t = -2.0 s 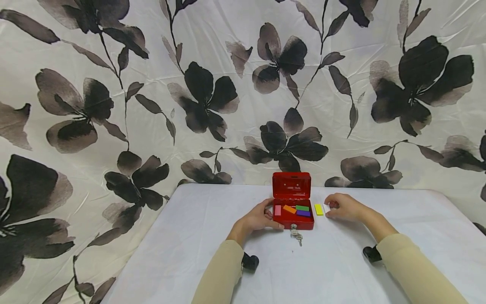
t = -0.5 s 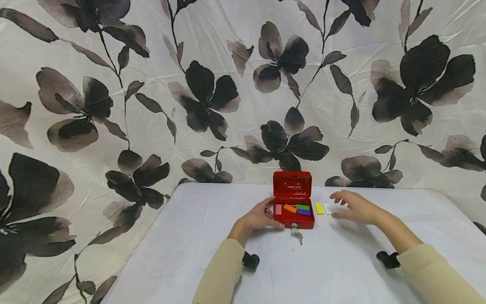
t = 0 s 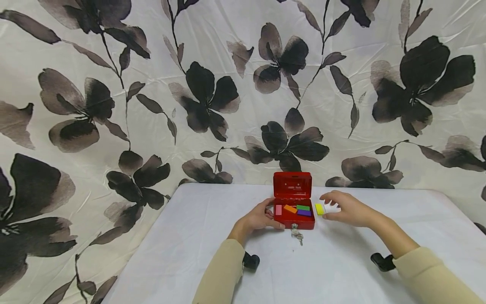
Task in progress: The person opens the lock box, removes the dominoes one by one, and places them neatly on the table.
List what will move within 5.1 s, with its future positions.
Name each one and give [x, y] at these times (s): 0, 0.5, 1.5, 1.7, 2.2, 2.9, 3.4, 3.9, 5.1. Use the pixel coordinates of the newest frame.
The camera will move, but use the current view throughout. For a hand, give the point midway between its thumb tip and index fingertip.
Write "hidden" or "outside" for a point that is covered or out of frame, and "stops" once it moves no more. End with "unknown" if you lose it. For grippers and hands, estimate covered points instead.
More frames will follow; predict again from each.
pink domino: [279, 210] [279, 210] [279, 210] [279, 210] [279, 210] [277, 212] [277, 211] [279, 209] [296, 204]
right hand: [312, 207] [294, 211] [276, 210] [274, 210] [271, 210] [270, 213] [269, 213] [271, 210] [287, 205]

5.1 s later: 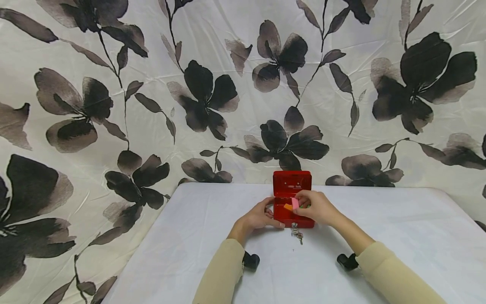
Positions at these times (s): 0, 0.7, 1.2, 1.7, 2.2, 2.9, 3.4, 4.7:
pink domino: [295, 203] [311, 202] [327, 202] [336, 204] stops
right hand: [286, 204] [303, 203] [316, 203] [326, 205] [328, 207] [327, 208] [326, 208] [331, 207]

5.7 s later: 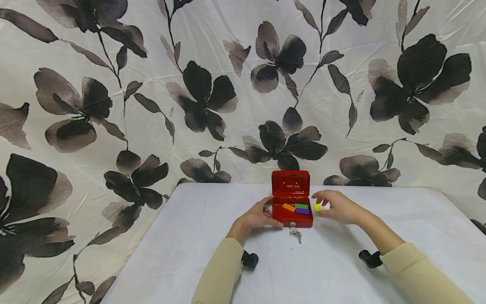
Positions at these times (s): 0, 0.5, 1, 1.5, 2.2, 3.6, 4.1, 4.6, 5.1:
right hand: [305, 205] [292, 208] [286, 208] [284, 210] [282, 210] [277, 210] [278, 211] [278, 209] [279, 207]

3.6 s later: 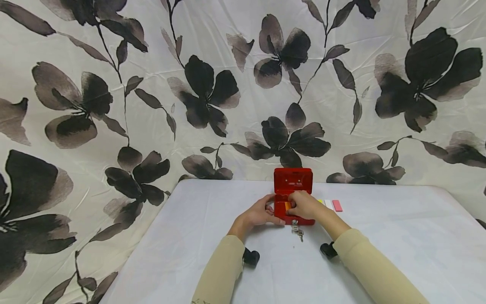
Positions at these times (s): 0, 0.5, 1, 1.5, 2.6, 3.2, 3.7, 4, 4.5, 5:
orange domino: [288, 206] [288, 206] [288, 206] [290, 205] [305, 203] [316, 204] [321, 203] [324, 203] [330, 204] [336, 204]
right hand: [279, 208] [280, 209] [280, 207] [281, 205] [297, 204] [307, 205] [312, 205] [314, 205] [320, 205] [326, 205]

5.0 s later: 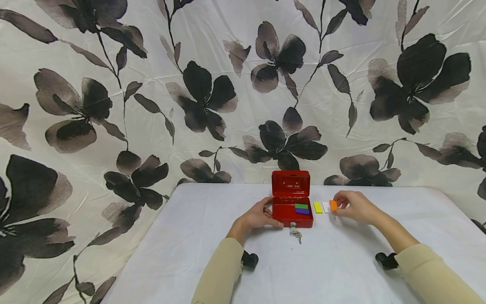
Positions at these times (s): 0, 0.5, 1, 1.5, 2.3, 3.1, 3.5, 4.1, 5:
right hand: [324, 207] [328, 206] [332, 206] [334, 207] [334, 207] [333, 208] [333, 208] [337, 207] [317, 204]

